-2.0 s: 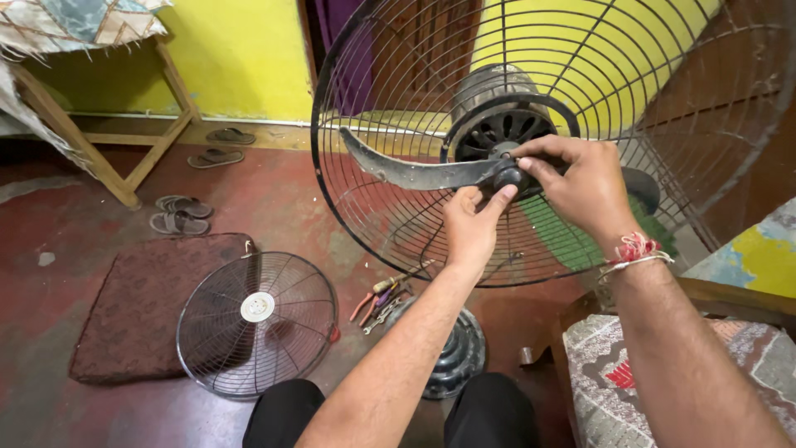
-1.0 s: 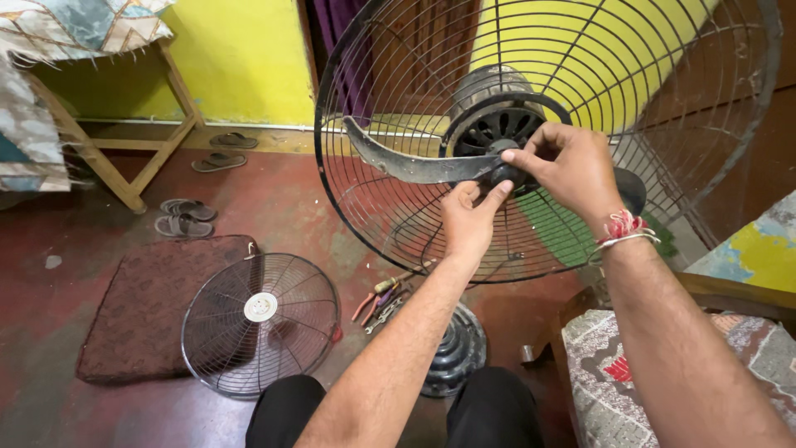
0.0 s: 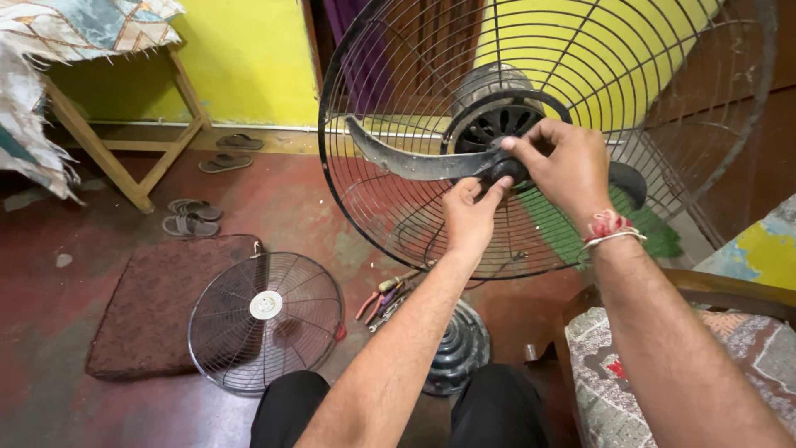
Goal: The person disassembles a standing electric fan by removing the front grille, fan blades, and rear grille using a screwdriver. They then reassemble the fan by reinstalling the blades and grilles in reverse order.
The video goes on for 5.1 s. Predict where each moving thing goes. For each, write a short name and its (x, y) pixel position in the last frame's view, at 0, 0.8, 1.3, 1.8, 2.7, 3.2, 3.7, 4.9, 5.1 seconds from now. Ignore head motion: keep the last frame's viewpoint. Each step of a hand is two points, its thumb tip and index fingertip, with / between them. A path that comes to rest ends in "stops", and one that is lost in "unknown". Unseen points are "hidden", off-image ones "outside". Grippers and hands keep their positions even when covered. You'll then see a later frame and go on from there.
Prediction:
right hand: (510, 145)/(526, 147) (501, 148)/(519, 150) (516, 156)/(515, 147) (515, 166)/(514, 150) (517, 159)/(515, 149) (517, 153)/(517, 147) (512, 152)/(522, 150) (509, 150)/(516, 147) (505, 159)/(513, 149)

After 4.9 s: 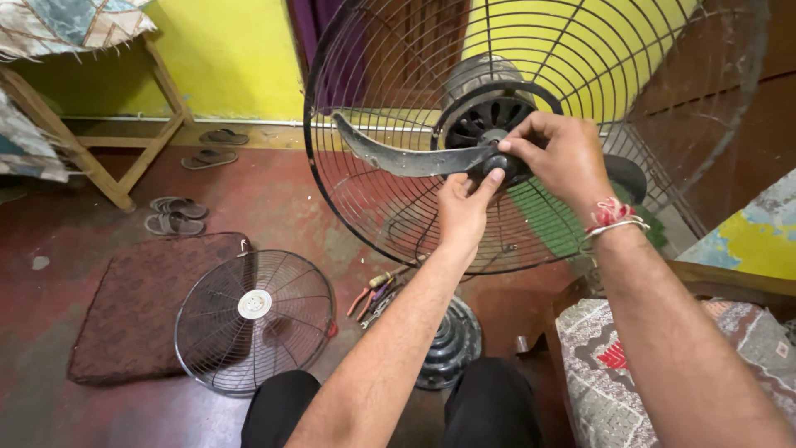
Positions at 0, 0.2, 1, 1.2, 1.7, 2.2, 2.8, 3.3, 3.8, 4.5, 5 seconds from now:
black two-blade fan propeller: (491, 162) (489, 163) (490, 158) (493, 159) (489, 139) (489, 139) (489, 139) (489, 139) (489, 139) (512, 155) (511, 156)
green-handled screwdriver: hidden hidden hidden hidden (685, 383) (674, 388) (667, 372) (658, 297) (636, 217) (619, 69) (607, 63)
small metal set screw: hidden hidden (501, 141) (511, 126) (511, 126) (511, 126) (511, 126) (511, 126) (511, 126) hidden hidden
left hand: (497, 173)/(489, 167) (494, 174)/(490, 166) (493, 173)/(484, 159) (497, 184)/(488, 174) (639, 322)/(636, 319) (658, 402)/(661, 380) (648, 362)/(639, 358) (641, 269)/(638, 279) (599, 196)/(609, 199) (530, 173)/(517, 140) (525, 175)/(513, 141)
right hand: (504, 143)/(512, 141) (501, 153)/(508, 143) (512, 165)/(513, 137) (557, 168)/(559, 142) (706, 300)/(710, 290) (677, 400)/(683, 397) (671, 391)/(684, 389) (658, 318)/(671, 311) (659, 234)/(662, 221) (617, 21)/(638, 36) (607, 10)/(634, 28)

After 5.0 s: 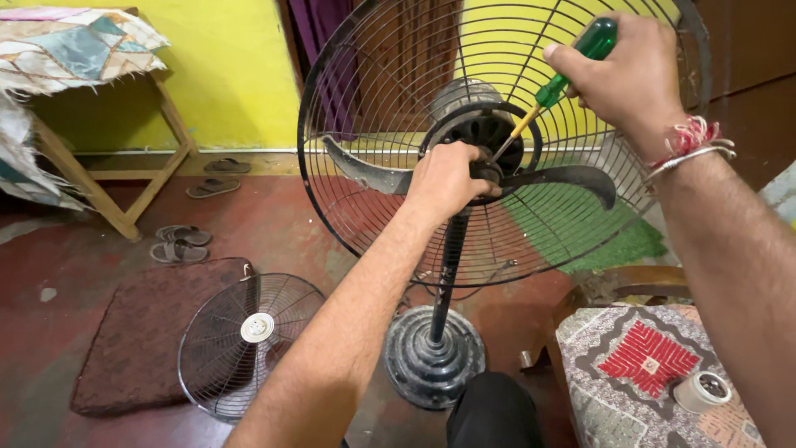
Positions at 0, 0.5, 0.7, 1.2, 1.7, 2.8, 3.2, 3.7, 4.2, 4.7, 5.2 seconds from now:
green-handled screwdriver: (549, 95) (529, 83) (521, 80) (520, 84) (512, 83) (496, 98) (491, 100) (499, 108) (505, 95) (504, 105) (501, 116)
right hand: (551, 47)/(577, 61) (523, 43)/(551, 44) (515, 46)/(539, 46) (517, 55)/(531, 32) (503, 34)/(507, 18) outside/(526, 36) outside/(511, 36) outside/(523, 31) outside/(527, 35) outside/(529, 29) outside/(524, 28)

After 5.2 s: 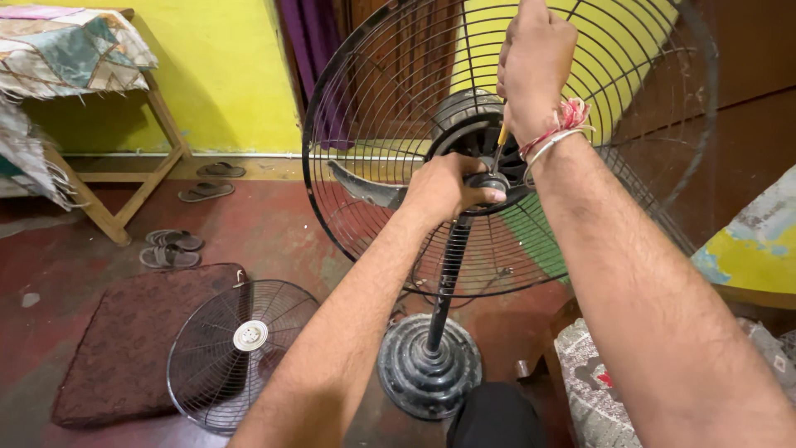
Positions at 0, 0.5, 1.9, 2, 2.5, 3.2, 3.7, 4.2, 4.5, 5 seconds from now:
black two-blade fan propeller: (493, 184) (494, 182) (485, 184) (485, 185) (485, 183) (482, 178) (479, 168) stops
green-handled screwdriver: (505, 124) (506, 129) (528, 170) (531, 171) (532, 177) (558, 179) (545, 307) (530, 261) (590, 280) (697, 397)
left hand: (502, 200)/(481, 172) (505, 198)/(486, 176) (474, 184)/(467, 170) (475, 185)/(467, 172) (476, 178)/(467, 170) (477, 170)/(471, 150) (534, 205)/(521, 206) (543, 253)/(527, 253) (596, 286)/(585, 281) (660, 421)/(646, 415)
right hand: outside/(526, 40) outside/(521, 38) (498, 189)/(508, 170) (499, 189)/(509, 171) (499, 187)/(510, 169) (520, 178)/(529, 158) (464, 268)/(469, 254) (514, 265)/(525, 265) (572, 283)/(573, 274) (714, 343)/(697, 347)

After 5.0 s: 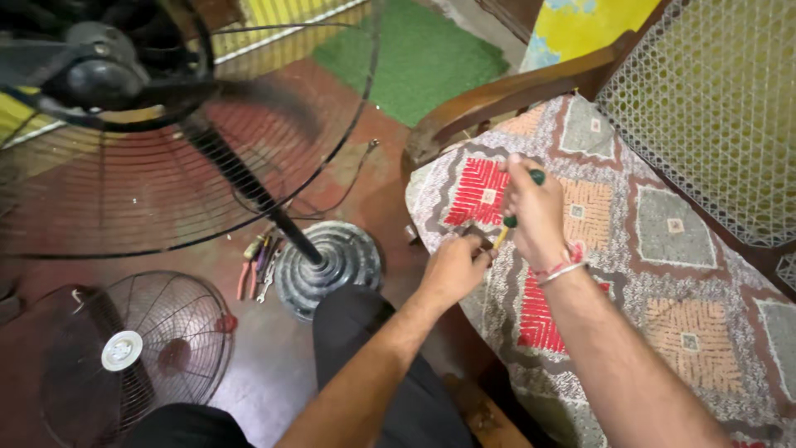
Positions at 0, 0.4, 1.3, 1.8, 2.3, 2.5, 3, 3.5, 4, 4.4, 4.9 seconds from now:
green-handled screwdriver: (511, 219) (556, 239) (595, 259) (574, 251) hidden hidden hidden hidden hidden hidden hidden
front wire grille with silver badge: (132, 356) (132, 356) (132, 356) (132, 356) (132, 356) (132, 356) (132, 356) (132, 356) (149, 340) (138, 348) (141, 346)
left hand: (494, 252)/(486, 251) (518, 245)/(517, 245) (536, 253)/(544, 241) (482, 234)/(485, 224) (275, 249)/(274, 239) (176, 298)/(174, 286) (98, 403)/(98, 396) (188, 396)/(180, 396) (208, 372)/(210, 374) (193, 378)/(194, 378) (178, 376)/(164, 377)
right hand: (514, 161)/(503, 172) (575, 218)/(585, 216) (605, 267)/(605, 256) (575, 236)/(578, 227) (328, 247)/(324, 238) (223, 296)/(216, 287) (142, 364)/(135, 357) (204, 372)/(188, 358) (215, 371)/(200, 357) (233, 361)/(243, 339) (218, 312)/(223, 325)

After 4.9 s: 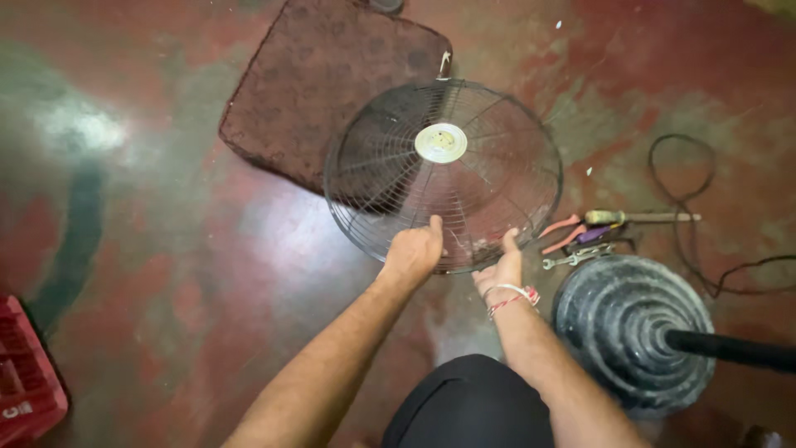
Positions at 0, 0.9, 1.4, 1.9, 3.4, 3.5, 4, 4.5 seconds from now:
front wire grille with silver badge: (442, 168) (570, 175) outside hidden outside hidden hidden hidden
left hand: (446, 242)/(435, 227) (376, 187)/(329, 153) unknown
right hand: (518, 225)/(492, 228) outside unknown

